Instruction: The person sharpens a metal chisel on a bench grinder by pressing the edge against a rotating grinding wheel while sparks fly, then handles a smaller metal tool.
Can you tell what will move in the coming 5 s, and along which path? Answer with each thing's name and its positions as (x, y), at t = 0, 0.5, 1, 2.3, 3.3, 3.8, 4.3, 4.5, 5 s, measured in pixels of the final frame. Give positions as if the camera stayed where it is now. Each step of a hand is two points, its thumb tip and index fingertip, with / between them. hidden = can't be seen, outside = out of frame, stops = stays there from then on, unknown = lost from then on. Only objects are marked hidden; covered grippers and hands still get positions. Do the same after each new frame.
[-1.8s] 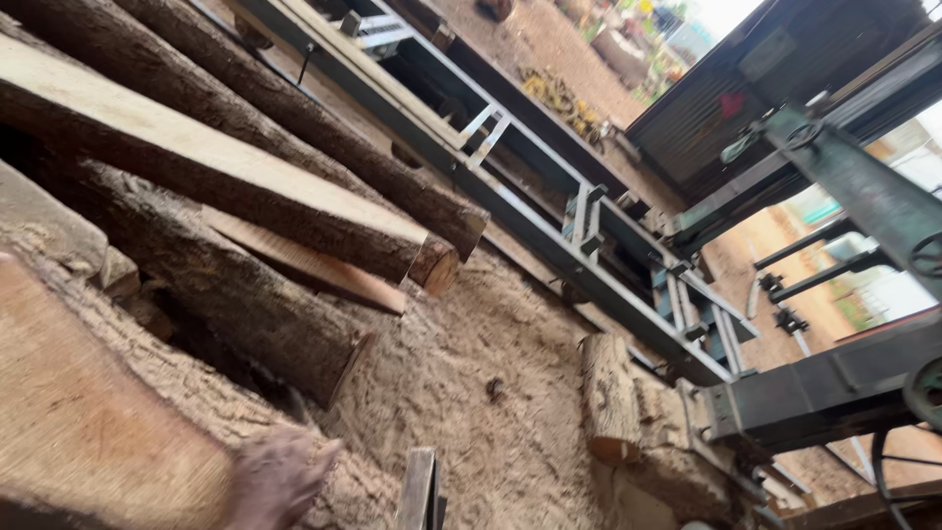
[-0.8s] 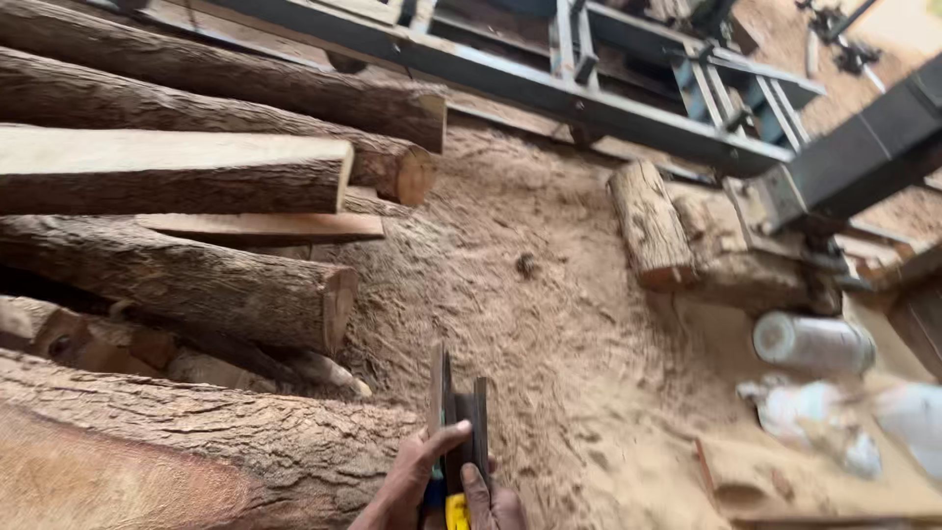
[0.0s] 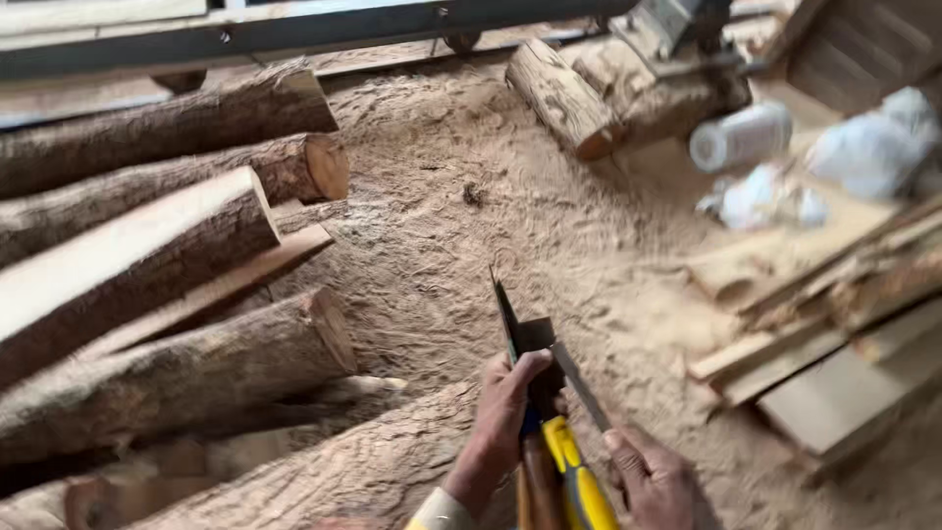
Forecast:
bunch of chisels with yellow and wooden handles: (545, 427) (449, 341) (445, 252) (740, 402) outside outside outside outside outside
narrow chisel with dark handle: (603, 424) (514, 357) (502, 296) (797, 469) (933, 318) outside outside outside outside
left hand: (536, 354)/(540, 370) (470, 269)/(468, 291) (464, 182)/(465, 206) (811, 368)/(826, 387) outside outside outside outside outside
right hand: (589, 432)/(586, 401) (523, 370)/(523, 343) (498, 307)/(514, 281) (772, 464)/(811, 476) (935, 322)/(936, 312) outside outside outside outside

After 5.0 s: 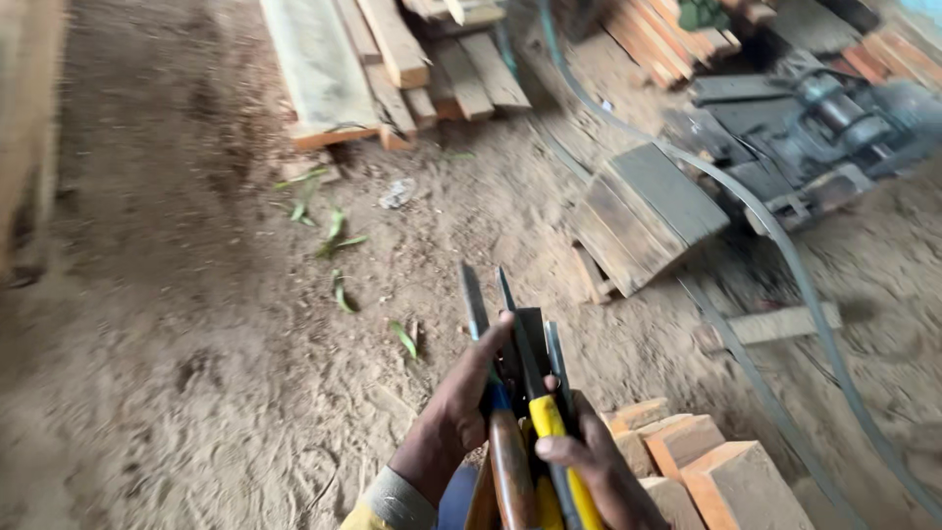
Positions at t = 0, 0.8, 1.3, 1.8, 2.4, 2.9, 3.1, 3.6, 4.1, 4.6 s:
bunch of chisels with yellow and wooden handles: (524, 409) (525, 174) (604, 139) (631, 151) (625, 141) (629, 126) (621, 143) (646, 160) (668, 143) (668, 143)
chisel with light wooden handle and metal ferrule: hidden hidden hidden (674, 191) (668, 154) (673, 118) (674, 124) (647, 189) (623, 252) (629, 251)
narrow chisel with dark handle: (562, 390) (558, 156) (616, 171) (646, 163) (678, 154) (670, 111) (651, 130) (671, 141) (690, 150) (690, 150)
long band saw blade: (743, 194) (743, 194) (743, 194) (743, 194) (743, 194) (743, 194) (743, 194) (743, 194) (617, 223) (627, 217)
left hand: (509, 313)/(535, 341) (546, 124)/(553, 144) (631, 106)/(636, 117) (668, 130)/(669, 144) (663, 127)/(662, 145) (660, 106)/(660, 122) (654, 128)/(646, 143) (674, 151)/(668, 156) (638, 190)/(637, 187) (642, 187)/(639, 186)
right hand: (546, 442)/(545, 390) (555, 166)/(549, 171) (613, 167)/(597, 173) (664, 179)/(661, 188) (675, 147)/(662, 152) (678, 108)/(666, 114) (690, 111)/(682, 127) (655, 212)/(644, 223) (648, 256)/(634, 260) (652, 259)/(643, 255)

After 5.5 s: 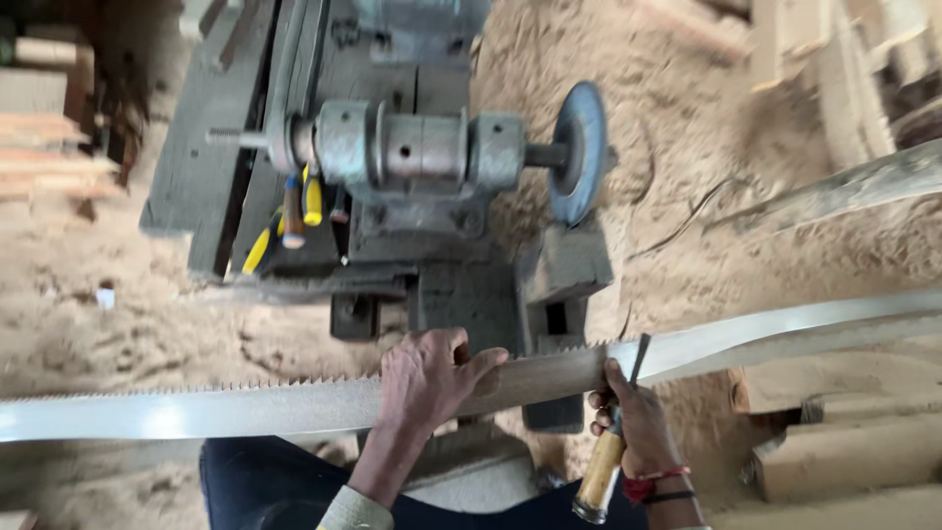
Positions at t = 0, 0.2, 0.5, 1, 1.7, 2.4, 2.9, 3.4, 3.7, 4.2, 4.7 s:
chisel with light wooden handle and metal ferrule: (615, 427) (608, 409) (610, 406) (571, 452) (543, 422) (561, 407) (537, 398) (518, 401) (527, 413) (575, 382) (585, 390)
long band saw blade: (508, 383) (518, 358) (508, 347) (492, 342) (490, 361) (387, 358) (387, 358) (442, 340) (485, 333) (496, 336) (497, 438)
left hand: (505, 363)/(459, 371) (503, 328)/(459, 337) (484, 321)/(446, 335) (473, 321)/(454, 326) (470, 345)/(457, 322) (545, 351)/(553, 340) (482, 328)/(492, 313) (454, 300)/(425, 302) (488, 302)/(448, 315) (489, 303)/(434, 325) (494, 405)/(450, 421)
right hand: (610, 364)/(602, 389) (603, 351)/(591, 377) (599, 345)/(593, 368) (556, 444)/(554, 435) (530, 411)/(549, 383) (553, 419)/(567, 366) (523, 401)/(525, 362) (485, 420)/(488, 396) (504, 438)/(499, 416) (556, 413)/(536, 380) (575, 428)/(547, 375)

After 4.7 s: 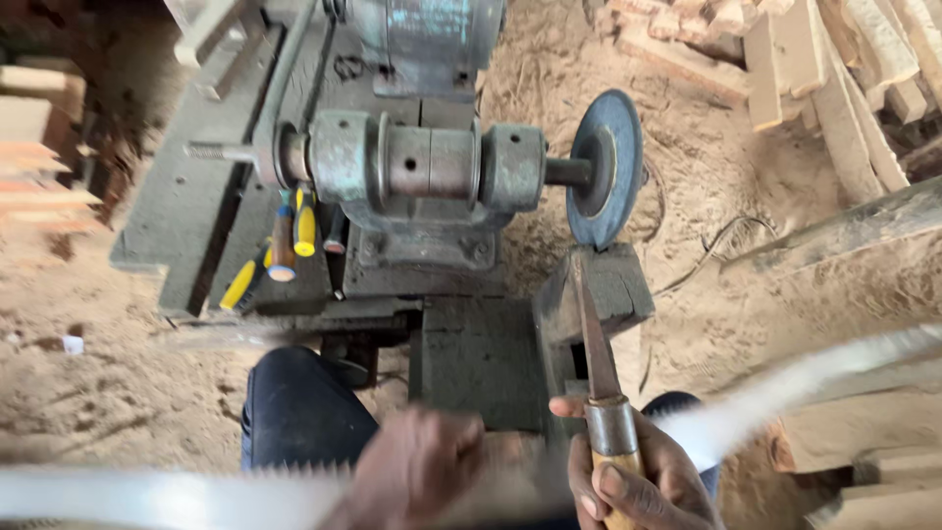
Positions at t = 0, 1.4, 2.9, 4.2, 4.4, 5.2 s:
chisel with light wooden handle and metal ferrule: (611, 424) (491, 372) (470, 378) (477, 377) (474, 379) (485, 376)
long band saw blade: (508, 486) (939, 387) stops
flat dark metal bar: hidden (357, 330) (304, 397) hidden hidden (251, 328)
left hand: (504, 446)/(454, 466) (348, 319)/(348, 310) (307, 402)/(302, 420) (288, 359)/(261, 364) (285, 355)/(262, 359) (260, 316)/(244, 325)
right hand: (606, 469)/(564, 409) (477, 390)/(474, 357) (457, 399)/(452, 363) (460, 395)/(464, 365) (458, 393)/(465, 368) (480, 394)/(476, 365)

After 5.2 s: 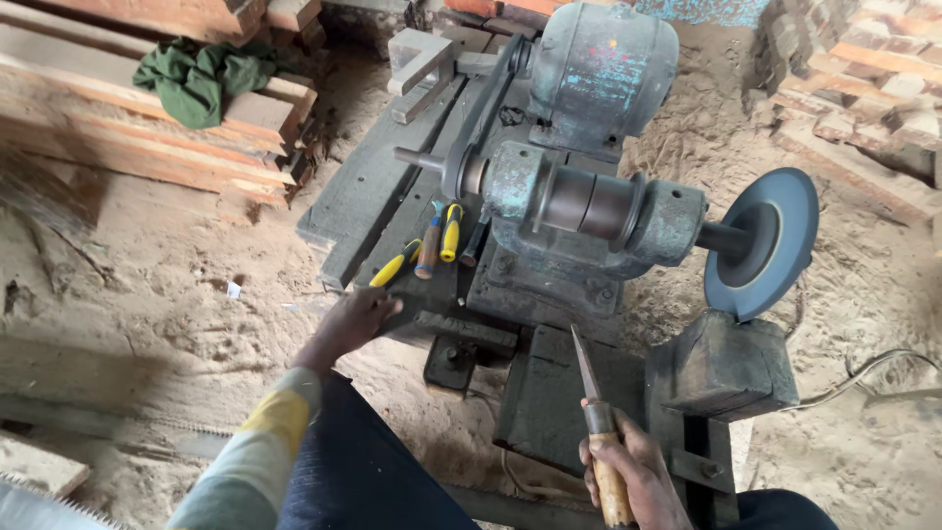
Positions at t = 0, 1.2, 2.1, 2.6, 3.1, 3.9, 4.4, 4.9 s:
chisel with light wooden handle and metal ferrule: (599, 420) (752, 388) (767, 377) (772, 374) stops
flat dark metal bar: (395, 312) (426, 300) stops
left hand: (400, 304)/(383, 310) (773, 362)/(742, 341) (770, 347)/(747, 339) (774, 347)/(748, 345) (770, 348)/(745, 343) (760, 348)/(735, 338) (767, 348)/(742, 354) (775, 351)/(750, 356)
right hand: (594, 436)/(588, 406) (756, 439)/(766, 403) (771, 423)/(777, 390) (776, 420)/(783, 387) (777, 423)/(787, 386) stops

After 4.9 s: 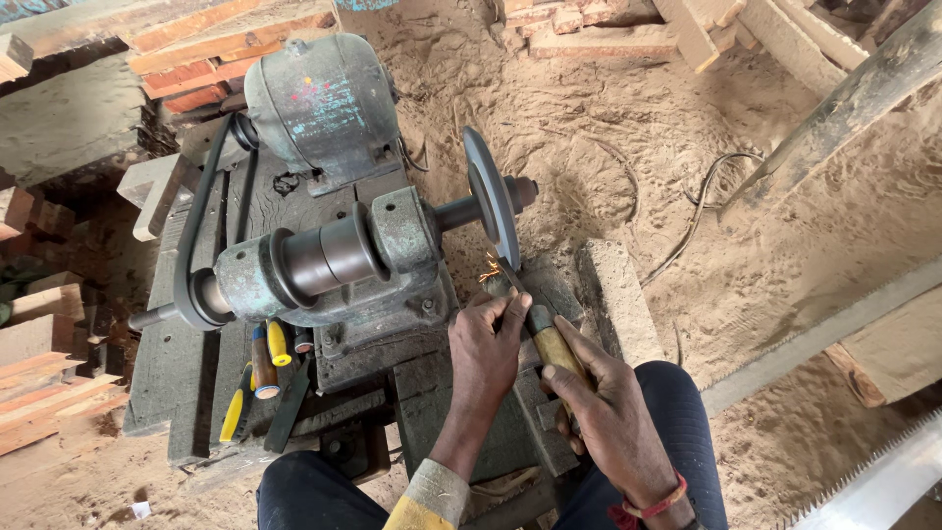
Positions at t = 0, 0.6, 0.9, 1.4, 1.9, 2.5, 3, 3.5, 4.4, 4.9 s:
chisel with light wooden handle and metal ferrule: (540, 319) (539, 318) (541, 320) (543, 329) (581, 345) (578, 345) (570, 344) (568, 341) (589, 347) (555, 384)
left hand: (526, 297)/(523, 306) (524, 298)/(521, 304) (528, 299)/(524, 308) (527, 309)/(520, 312) (578, 339)/(572, 306) (572, 364)/(584, 314) (566, 369)/(578, 315) (564, 366)/(575, 311) (563, 353)/(557, 301) (488, 344)/(516, 324)
right hand: (547, 366)/(561, 319) (547, 365)/(559, 318) (548, 367)/(563, 322) (556, 384)/(565, 333) (585, 389)/(596, 337) (581, 388)/(583, 327) (577, 389)/(576, 329) (575, 387)/(573, 325) (591, 421)/(603, 366) (603, 426)/(594, 386)

